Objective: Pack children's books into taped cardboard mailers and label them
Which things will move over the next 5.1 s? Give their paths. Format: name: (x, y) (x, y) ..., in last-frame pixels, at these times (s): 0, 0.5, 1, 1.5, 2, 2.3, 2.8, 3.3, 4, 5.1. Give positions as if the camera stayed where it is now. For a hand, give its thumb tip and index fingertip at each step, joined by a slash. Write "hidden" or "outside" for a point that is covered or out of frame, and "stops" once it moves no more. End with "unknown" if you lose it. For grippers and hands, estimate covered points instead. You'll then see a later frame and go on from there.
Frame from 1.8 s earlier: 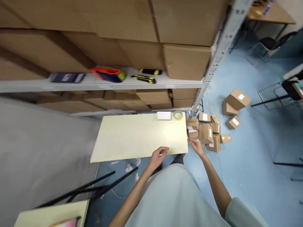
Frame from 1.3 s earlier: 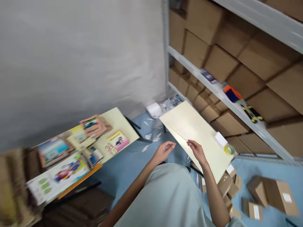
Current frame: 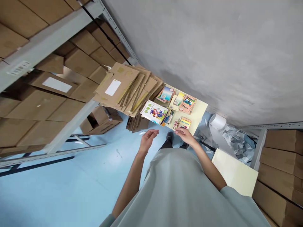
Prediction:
white children's math book with cartoon girl: (154, 112) (154, 112) (154, 112) (153, 114) (163, 122) (185, 131) (227, 200) outside outside outside
left hand: (157, 132)/(158, 131) (150, 122)/(151, 123) (149, 120)/(149, 121) (147, 121)/(149, 123) (152, 128)/(155, 127) (172, 136)/(173, 133) (220, 204)/(217, 192) outside outside/(242, 216) outside
right hand: (175, 132)/(173, 131) (160, 115)/(158, 114) (160, 116)/(161, 111) (163, 116)/(163, 113) (168, 130)/(171, 131) (185, 147)/(187, 146) outside/(220, 222) outside outside outside

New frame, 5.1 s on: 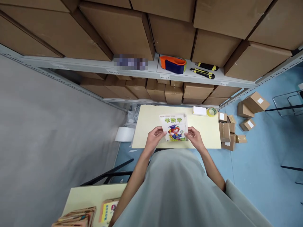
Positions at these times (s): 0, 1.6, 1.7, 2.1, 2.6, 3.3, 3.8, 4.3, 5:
white children's math book with cartoon girl: (174, 128) (189, 135) (188, 132) (183, 128) (180, 131) (182, 124) (183, 131) (184, 138) (184, 131)
left hand: (167, 132)/(165, 129) (180, 136)/(179, 135) (178, 135)/(177, 134) (176, 132)/(173, 133) (175, 134)/(173, 134) (183, 137)/(184, 132) (174, 133)/(173, 129) (170, 134)/(173, 134) (174, 132)/(174, 133)

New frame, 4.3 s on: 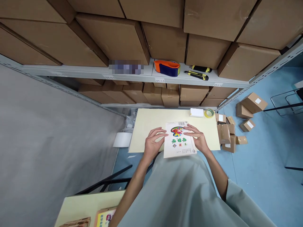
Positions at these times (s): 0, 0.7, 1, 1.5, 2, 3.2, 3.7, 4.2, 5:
white children's math book with cartoon girl: (179, 139) (179, 133) (183, 125) (176, 129) (168, 128) (145, 120) stops
translucent white foam wrap sheet: hidden hidden hidden hidden hidden (135, 141) (157, 141) (152, 142) (171, 133)
left hand: (165, 136)/(168, 136) (168, 134)/(170, 135) (188, 143)/(191, 134) (167, 133)/(170, 132) (152, 132)/(159, 134) (142, 140)/(144, 138) (137, 144)/(132, 142) unknown
right hand: (186, 137)/(184, 134) (187, 129)/(183, 133) (182, 132)/(184, 133) (185, 130)/(183, 130) (176, 126)/(175, 127) (150, 118)/(152, 120) (173, 132)/(176, 137) (168, 141)/(170, 142) (203, 130)/(205, 129)

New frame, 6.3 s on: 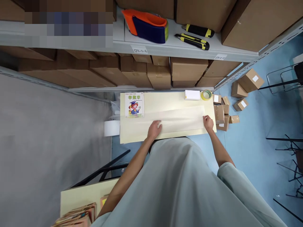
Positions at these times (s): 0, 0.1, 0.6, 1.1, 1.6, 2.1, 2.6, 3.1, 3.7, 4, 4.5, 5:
white children's math book with cartoon girl: (134, 105) (134, 105) (134, 105) (132, 106) (132, 106) (130, 105) (139, 99) (172, 107) (191, 117) (190, 116) (191, 116) (188, 116)
left hand: (160, 125)/(161, 121) (152, 122)/(152, 118) (131, 116)/(128, 112) (126, 115)/(123, 110) (122, 118)/(123, 111) (119, 113)/(121, 107) (124, 102)/(131, 99) (163, 107)/(164, 109) (182, 119)/(182, 120) (182, 121)/(182, 119) (184, 128)/(185, 120) (187, 122)/(188, 120)
right hand: (204, 117)/(204, 118) (203, 117)/(204, 117) (177, 113)/(178, 109) (142, 116)/(144, 112) (143, 114)/(143, 112) (141, 111)/(142, 109) (143, 102)/(146, 102) (181, 105)/(182, 105) (198, 116)/(197, 115) (201, 117)/(201, 116) (199, 118)/(198, 118) (192, 117)/(192, 115)

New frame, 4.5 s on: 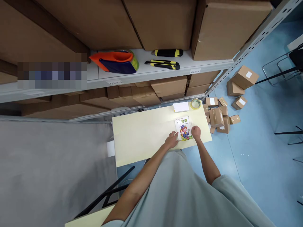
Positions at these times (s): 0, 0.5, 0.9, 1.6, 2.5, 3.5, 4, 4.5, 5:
white children's math book with cartoon girl: (184, 129) (179, 130) (168, 132) (167, 133) (169, 133) (154, 137) (153, 138) (171, 135) (168, 136)
translucent white foam wrap sheet: (156, 137) (154, 138) (155, 137) (157, 136) (160, 137) (154, 137) (155, 138) (169, 136) (168, 136)
left hand: (178, 142)/(179, 133) (178, 137)/(180, 134) (164, 134)/(162, 136) (160, 137)/(160, 134) (164, 135)/(165, 133) (148, 141)/(148, 138) (147, 142)/(147, 139) (166, 139)/(164, 135) (165, 139)/(166, 136)
right hand: (193, 128)/(192, 129) (182, 131)/(183, 128) (173, 135)/(173, 133) (174, 130)/(176, 130) (173, 131)/(175, 132) (163, 134)/(164, 133) (156, 138)/(158, 139) (173, 135)/(175, 136) (167, 137)/(168, 137)

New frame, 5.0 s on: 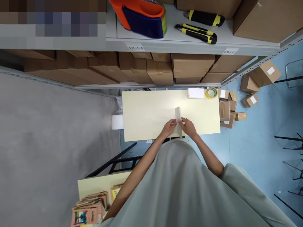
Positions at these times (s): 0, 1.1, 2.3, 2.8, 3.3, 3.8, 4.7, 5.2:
white children's math book with cartoon girl: (178, 120) (165, 123) (176, 123) (174, 123) (172, 123) (172, 125) (176, 123) (176, 123)
translucent white foam wrap sheet: (178, 120) (164, 123) (175, 124) stops
slim yellow and black utility knife: (197, 33) (197, 33) (197, 33) (197, 33) (197, 33) (193, 37) (170, 125) (166, 120)
left hand: (176, 122)/(176, 120) (159, 123)/(158, 122) (172, 124)/(172, 124) (167, 126)/(166, 123) (166, 125)/(165, 122) (165, 126)/(165, 123) (166, 124)/(167, 127) (164, 118)/(162, 123)
right hand: (179, 121)/(179, 122) (164, 124)/(166, 125) (186, 123)/(184, 124) (182, 119)/(181, 120) (199, 57)/(199, 53) (196, 39)/(196, 30) (169, 128)/(171, 125) (164, 124)/(168, 120)

